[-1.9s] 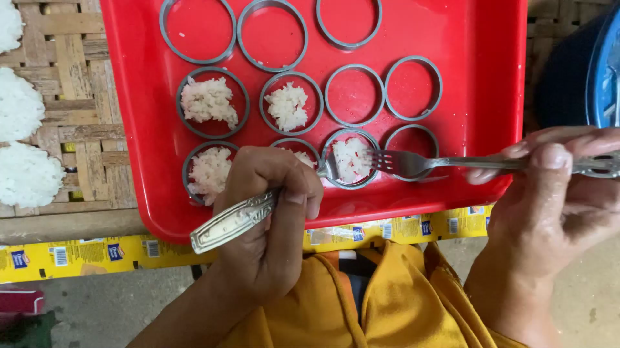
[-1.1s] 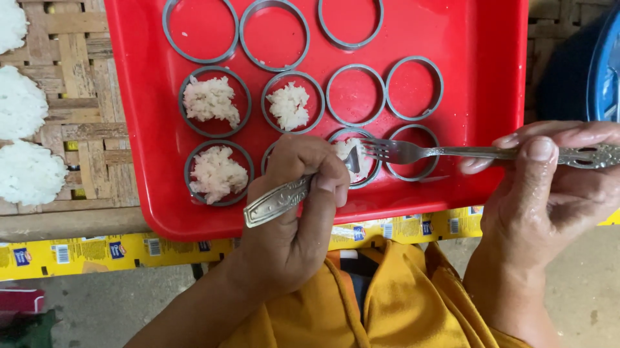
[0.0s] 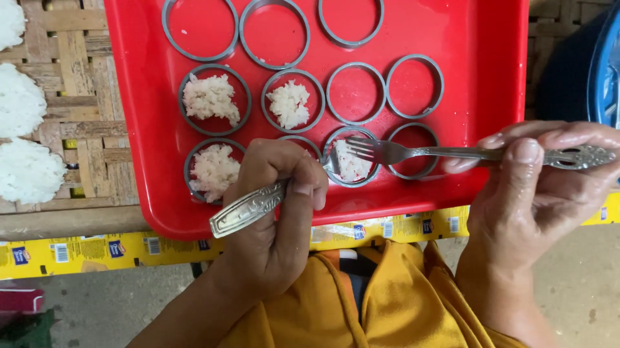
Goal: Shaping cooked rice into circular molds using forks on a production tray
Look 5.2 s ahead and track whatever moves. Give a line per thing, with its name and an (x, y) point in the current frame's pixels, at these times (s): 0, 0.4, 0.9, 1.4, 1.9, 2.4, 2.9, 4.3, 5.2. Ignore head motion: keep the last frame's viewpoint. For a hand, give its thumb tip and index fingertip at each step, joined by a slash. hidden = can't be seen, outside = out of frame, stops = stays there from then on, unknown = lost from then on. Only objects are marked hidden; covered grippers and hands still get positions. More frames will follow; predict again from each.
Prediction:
silver fork with broad engraved handle: (272, 196) (271, 196) (264, 196) (260, 205) (258, 209) (301, 207) (273, 208) (274, 190) (242, 195)
silver fork with ornate pierced handle: (480, 154) (478, 153) (482, 154) (472, 159) (482, 168) (489, 167) (491, 173) (495, 155) (476, 162)
left hand: (301, 173)/(307, 185) (300, 174)/(306, 186) (294, 178)/(293, 186) (291, 183)/(299, 193) (289, 186)/(290, 196) (330, 190)/(335, 205) (305, 187)/(307, 197) (299, 168)/(307, 181) (270, 171)/(269, 180)
right hand: (532, 139)/(553, 141) (523, 137)/(548, 148) (530, 136)/(552, 141) (523, 139)/(545, 149) (550, 153)/(566, 152) (542, 150)/(559, 153) (550, 155)/(568, 157) (565, 146)/(578, 139) (526, 142)/(548, 146)

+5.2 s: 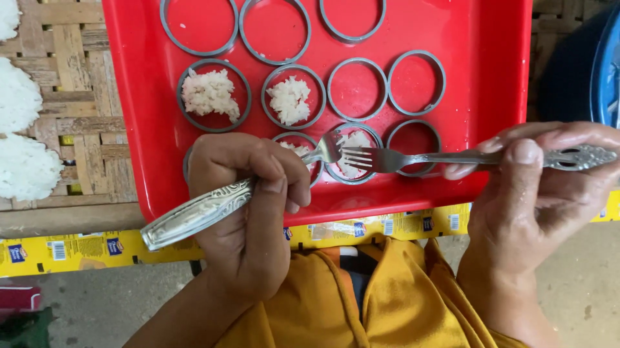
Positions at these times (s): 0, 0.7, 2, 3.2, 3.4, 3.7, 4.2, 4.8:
silver fork with broad engraved handle: (242, 191) (173, 233) (187, 225) (181, 236) (187, 232) (189, 235) (205, 236) (183, 237)
silver fork with ornate pierced handle: (479, 159) (428, 151) (440, 164) (431, 162) (439, 162) (423, 162) (440, 161) (412, 152)
left hand: (271, 167)/(269, 176) (205, 207)/(203, 215) (213, 197)/(221, 207) (210, 206)/(217, 219) (214, 203)/(224, 217) (217, 208)/(224, 220) (232, 209)/(242, 222) (212, 211)/(215, 219)
right hand: (530, 138)/(552, 143) (474, 128)/(508, 140) (493, 144)/(500, 149) (472, 139)/(493, 145) (508, 144)/(519, 137) (459, 136)/(487, 145) (513, 144)/(512, 153) (449, 132)/(475, 140)

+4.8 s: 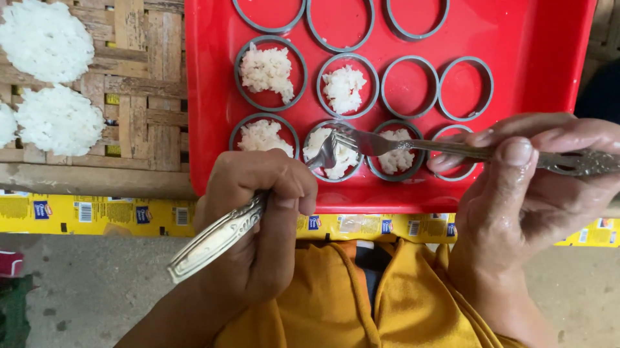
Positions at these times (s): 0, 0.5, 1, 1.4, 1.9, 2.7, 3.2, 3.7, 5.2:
silver fork with broad engraved handle: (254, 210) (254, 201) (231, 219) (234, 217) (232, 217) (237, 216) (228, 224) (236, 235) (255, 217)
silver fork with ornate pierced handle: (478, 153) (481, 155) (471, 156) (479, 155) (472, 150) (465, 175) (466, 174) (461, 165) (472, 177)
left hand: (284, 187)/(287, 195) (283, 176)/(291, 183) (261, 198)/(264, 204) (264, 190)/(266, 197) (263, 191)/(268, 201) (266, 190)/(271, 200) (260, 197)/(263, 204) (267, 209)/(273, 221) (279, 191)/(293, 204)
right hand: (525, 136)/(548, 147) (551, 142)/(568, 151) (520, 138)/(545, 152) (551, 143)/(557, 159) (531, 133)/(546, 142) (508, 162)/(534, 160) (509, 157)/(535, 160) (500, 146)/(534, 157) (533, 164)/(554, 167)

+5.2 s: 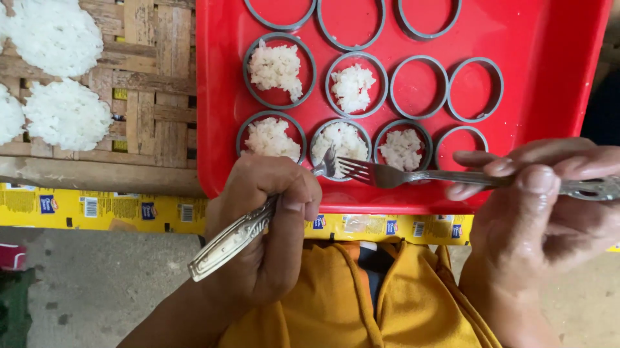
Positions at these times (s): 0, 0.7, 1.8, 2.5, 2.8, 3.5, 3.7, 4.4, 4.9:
silver fork with broad engraved handle: (263, 215) (256, 211) (244, 221) (237, 216) (217, 220) (236, 186) (237, 182) (232, 200) (256, 206)
silver fork with ornate pierced handle: (482, 179) (479, 181) (480, 175) (480, 163) (475, 155) (483, 160) (474, 146) (493, 153) (487, 164)
left hand: (288, 189)/(302, 202) (284, 188)/(291, 200) (271, 198)/(276, 207) (264, 201)/(270, 207) (248, 198)/(246, 217) (265, 165)/(270, 175) (264, 164)/(271, 172) (267, 183)/(261, 190) (292, 179)/(299, 205)
right hand: (546, 167)/(567, 171) (535, 168)/(558, 171) (535, 163)/(561, 167) (565, 149)/(548, 159) (523, 134)/(550, 143) (569, 140)/(577, 140) (519, 122)/(548, 131) (595, 137)/(536, 155) (570, 152)/(540, 169)

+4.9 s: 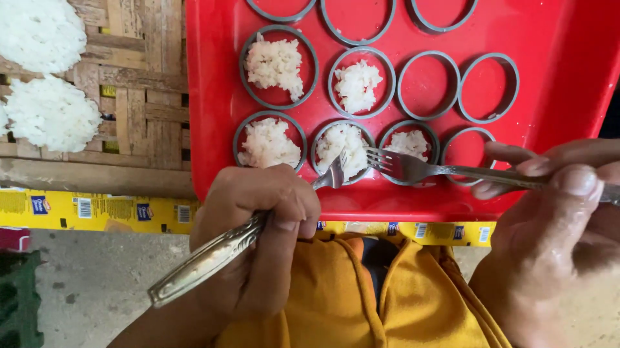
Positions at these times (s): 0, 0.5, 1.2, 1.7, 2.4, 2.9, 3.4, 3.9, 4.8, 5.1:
silver fork with broad engraved handle: (253, 229) (269, 228) (253, 224) (247, 224) (230, 228) (226, 228) (226, 231) (246, 240) (254, 216) (253, 217)
silver fork with ornate pierced handle: (499, 176) (489, 168) (502, 170) (489, 172) (483, 176) (479, 178) (473, 185) (479, 189) (487, 154) (489, 156)
left hand: (291, 202)/(299, 225) (305, 203)/(312, 216) (285, 201)/(292, 210) (277, 200)/(287, 212) (264, 206)/(273, 215) (260, 205)/(266, 215) (258, 206)/(264, 217) (279, 215)/(284, 228) (283, 189)/(294, 205) (286, 189)/(293, 203)
right hand: (591, 171)/(555, 184) (584, 158)/(560, 174) (611, 162)/(579, 168) (568, 162)/(567, 173) (559, 165)/(543, 166) (557, 172)/(570, 166) (534, 178)/(524, 191) (579, 189)/(537, 187) (582, 155)/(538, 150) (594, 169)/(551, 157)

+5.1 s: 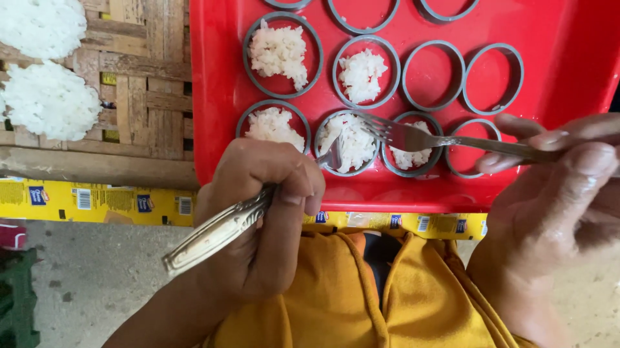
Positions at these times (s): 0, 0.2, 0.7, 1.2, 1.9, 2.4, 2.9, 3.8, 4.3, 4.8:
silver fork with broad engraved handle: (258, 205) (235, 220) (238, 210) (242, 221) (252, 203) (238, 221) (233, 220) (232, 216) (227, 215) (244, 225)
silver fork with ornate pierced handle: (494, 146) (492, 146) (484, 144) (478, 148) (484, 144) (474, 148) (477, 162) (479, 168) (481, 178) (487, 176)
left hand: (290, 176)/(299, 191) (275, 191)/(277, 195) (274, 178)/(280, 188) (280, 189)/(286, 197) (284, 171)/(295, 187) (273, 184)/(278, 197) (269, 187)/(275, 197) (269, 186)/(277, 194) (265, 187)/(271, 195) (280, 195)/(288, 211)
right hand: (602, 156)/(556, 147) (601, 153)/(550, 147) (568, 146)/(549, 153) (555, 148)/(562, 155) (594, 151)/(538, 146) (552, 141)/(566, 145) (571, 155)/(533, 159) (568, 168)/(539, 166) (588, 187)/(546, 185) (583, 176)/(544, 172)

